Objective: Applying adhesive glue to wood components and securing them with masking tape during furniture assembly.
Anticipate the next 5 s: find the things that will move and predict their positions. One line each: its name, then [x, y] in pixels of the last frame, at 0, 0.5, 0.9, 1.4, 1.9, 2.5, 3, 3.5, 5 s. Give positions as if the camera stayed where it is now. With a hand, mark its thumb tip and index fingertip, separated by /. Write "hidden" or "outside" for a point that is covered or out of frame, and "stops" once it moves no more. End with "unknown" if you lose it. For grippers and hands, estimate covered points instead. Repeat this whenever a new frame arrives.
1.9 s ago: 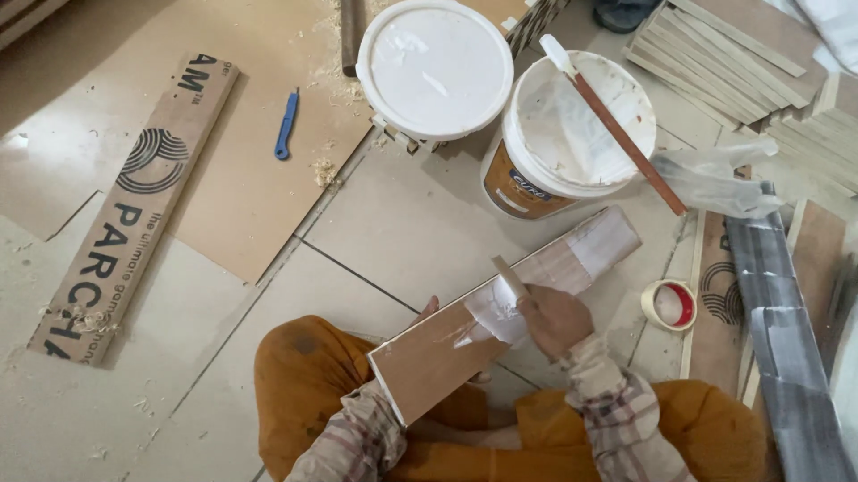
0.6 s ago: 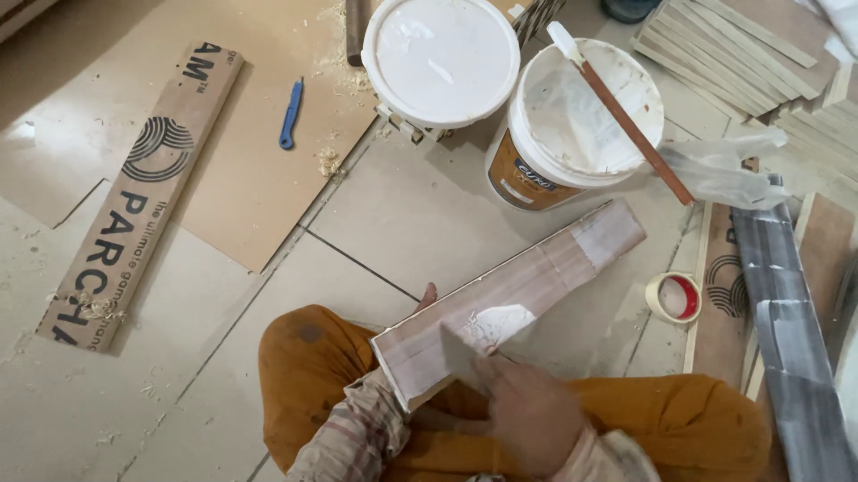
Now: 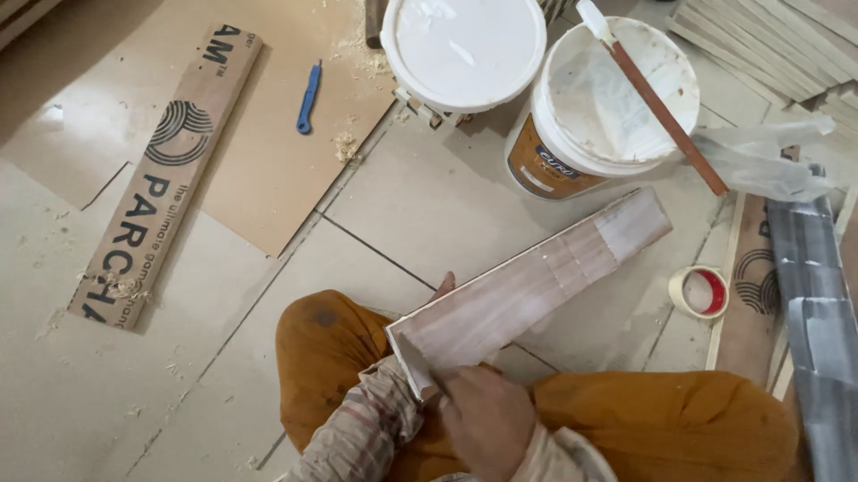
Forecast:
glue-coated plywood plank: [531, 291] [519, 305] [515, 296] [513, 289] [519, 289] [516, 287] [515, 289] [517, 289] [522, 297]
tan glue spreader card: [418, 361] [644, 286] [680, 272] [536, 298] [547, 270] [596, 223] [637, 221] [521, 265] [525, 276]
left hand: [404, 315]/[451, 331] [422, 290]/[473, 306] [341, 304]/[414, 308] [354, 300]/[408, 303] [364, 297]/[412, 297] [357, 299]/[410, 298] [363, 300]/[412, 301] [358, 303]/[404, 297] [338, 309]/[407, 295]
right hand: [448, 400]/[444, 379] [643, 308]/[635, 302] [682, 283]/[674, 266] [568, 315]/[558, 291] [565, 287]/[561, 276] [609, 243]/[601, 228] [644, 238]/[643, 231] [545, 279]/[538, 276] [526, 308]/[524, 291]

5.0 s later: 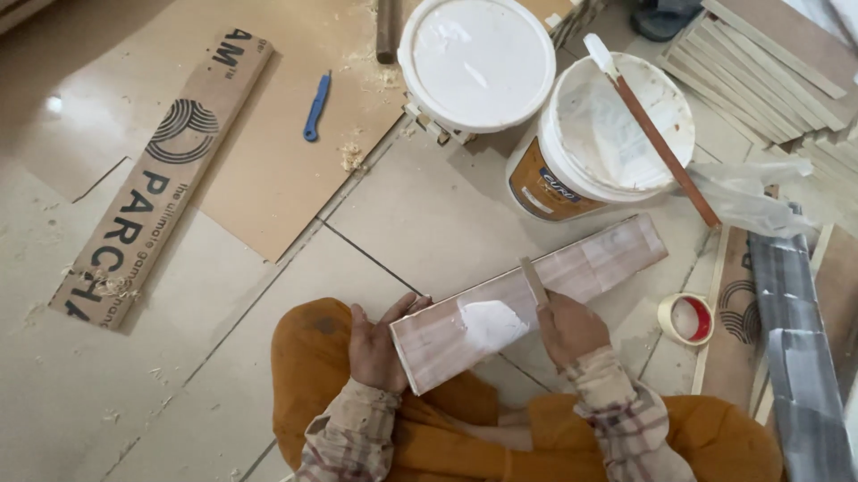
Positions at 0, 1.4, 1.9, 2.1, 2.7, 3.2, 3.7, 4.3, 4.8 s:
glue-coated plywood plank: [531, 303] [545, 293] [515, 259] [516, 254] [516, 250] [540, 259] [505, 274] [496, 268] [497, 266]
tan glue spreader card: [534, 283] [441, 304] [690, 194] [680, 133] [633, 264] [795, 309] outside [696, 99] [629, 78]
left hand: [349, 306]/[416, 296] [347, 309]/[432, 288] [368, 227]/[402, 246] [374, 217]/[384, 234] [369, 219]/[387, 235] [493, 294]/[484, 218] [449, 305]/[466, 231] [435, 246]/[435, 240] [447, 240]/[440, 239]
right hand: [534, 313]/[532, 297] [458, 344]/[468, 348] [670, 218]/[669, 195] [674, 185]/[681, 158] [643, 294]/[642, 273] [783, 322]/[792, 306] [855, 254]/[853, 225] [717, 95]/[712, 82] [653, 77]/[661, 69]

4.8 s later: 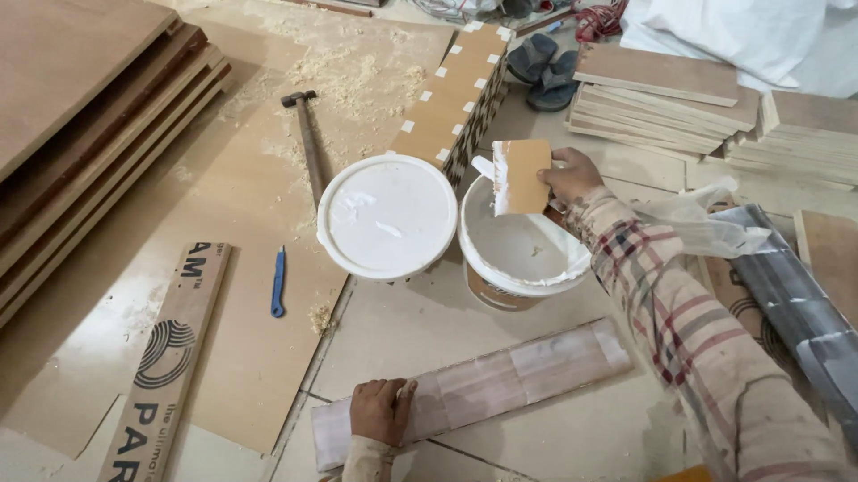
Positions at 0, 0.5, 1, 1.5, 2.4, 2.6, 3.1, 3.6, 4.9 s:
glue-coated plywood plank: [472, 390] [472, 391] [476, 386] [489, 383] outside outside hidden hidden hidden
tan laminate strip with dark back: [812, 319] [812, 319] [827, 357] [840, 360] [704, 455] outside [583, 412] [485, 397] [472, 388]
left hand: [411, 385]/[405, 386] [410, 388]/[403, 379] [398, 389]/[387, 397] [409, 393]/[397, 379] unknown
right hand: [540, 171]/[547, 158] [565, 168]/[571, 162] [847, 435]/outside [837, 460]/outside outside outside outside/[721, 387] [603, 427]/[567, 343] [592, 405]/[553, 331]

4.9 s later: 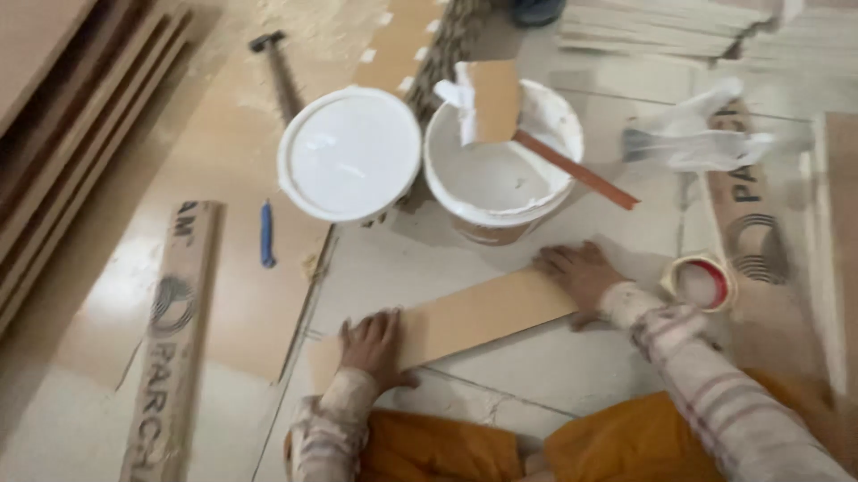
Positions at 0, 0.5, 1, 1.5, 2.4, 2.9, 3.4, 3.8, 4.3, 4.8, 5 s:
left hand: [412, 389]/[391, 309] [339, 394]/[311, 337] [340, 378]/[308, 327] [346, 392]/[310, 321] [372, 377]/[340, 306] [388, 292]/[349, 274] [424, 292]/[392, 272] [447, 291]/[417, 266] [418, 290]/[381, 269] [339, 301]/[298, 297] [361, 296]/[322, 287]
right hand: [576, 330]/[537, 261] [605, 309]/[601, 260] [611, 302]/[604, 261] [605, 304]/[587, 251] [571, 311]/[544, 250] [494, 295]/[518, 249] [487, 300]/[514, 255] [469, 311]/[490, 265] [484, 297]/[512, 256] [501, 281]/[542, 245] [384, 344]/[395, 291]

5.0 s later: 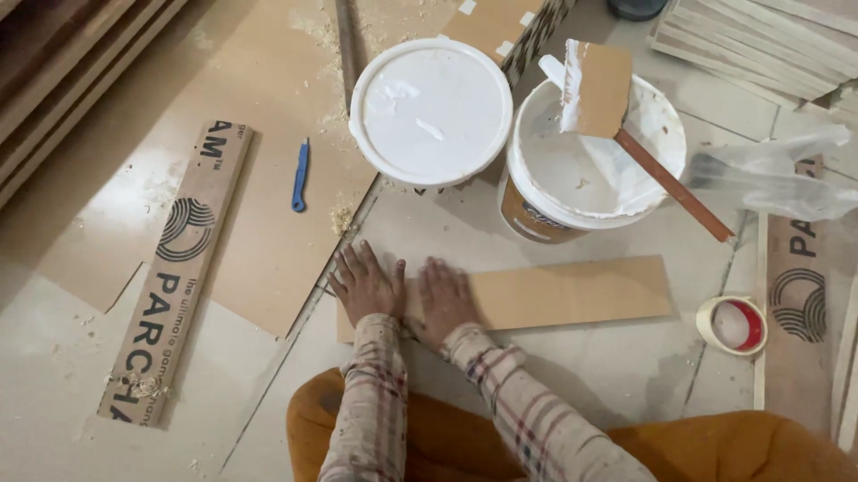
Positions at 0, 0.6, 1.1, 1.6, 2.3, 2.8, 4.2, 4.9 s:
left hand: [400, 261]/[358, 242] [402, 261]/[365, 240] [426, 266]/[387, 241] [402, 270]/[359, 255] [435, 269]/[395, 246] [371, 280]/[334, 265] [363, 351]/[348, 283] [364, 336]/[358, 273]
right hand: [412, 314]/[434, 262] [423, 311]/[453, 262] [585, 271]/[639, 252] [599, 273]/[659, 256] [549, 275]/[604, 253] [631, 274]/[686, 258] [670, 327]/[664, 264] [665, 323]/[641, 265]

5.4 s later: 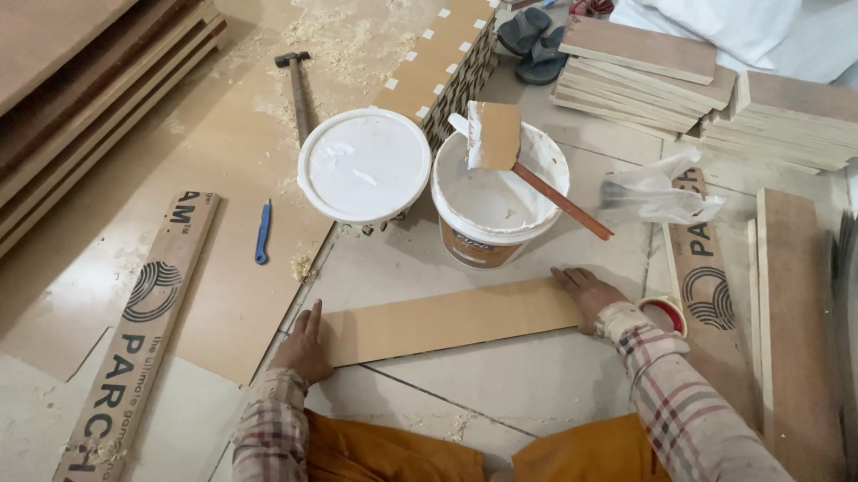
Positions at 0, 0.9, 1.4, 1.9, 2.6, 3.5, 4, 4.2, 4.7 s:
left hand: [326, 366]/[315, 299] [415, 291]/[387, 271] [419, 286]/[385, 266] [313, 312]/[287, 319] [306, 329]/[293, 333] [285, 324]/[276, 322] [310, 343]/[277, 320] [312, 344]/[283, 326] [312, 335]/[296, 353]
right hand: [586, 324]/[556, 268] [490, 316]/[505, 277] [475, 306]/[502, 270] [573, 281]/[606, 269] [597, 293]/[620, 281] [589, 290]/[607, 274] [587, 285]/[590, 279] [592, 287]/[596, 282] [581, 300]/[590, 288]

